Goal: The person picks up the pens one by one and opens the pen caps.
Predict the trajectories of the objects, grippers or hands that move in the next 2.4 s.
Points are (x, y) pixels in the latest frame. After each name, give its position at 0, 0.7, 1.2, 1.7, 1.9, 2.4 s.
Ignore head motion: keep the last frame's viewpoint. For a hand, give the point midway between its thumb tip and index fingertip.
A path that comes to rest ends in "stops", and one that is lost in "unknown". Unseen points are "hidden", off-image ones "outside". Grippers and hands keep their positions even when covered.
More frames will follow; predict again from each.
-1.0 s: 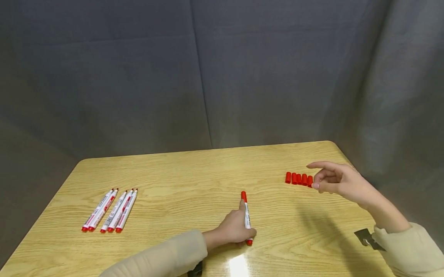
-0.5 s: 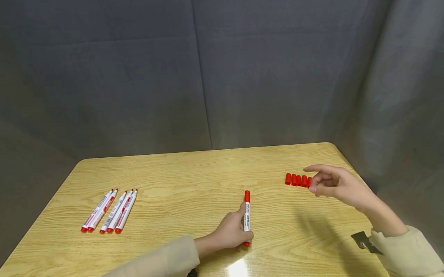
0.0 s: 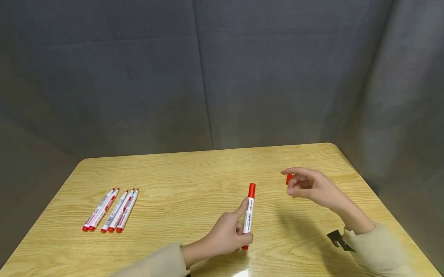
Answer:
white marker pen with red tip: (248, 218) (242, 213) (237, 219) (184, 212) (186, 216) hidden
red pen cap: (252, 190) (253, 186) (262, 203) (311, 184) (302, 182) hidden
left hand: (249, 210) (242, 209) (241, 216) (189, 214) (187, 215) unknown
right hand: (282, 180) (248, 185) (256, 205) (295, 180) (289, 182) unknown

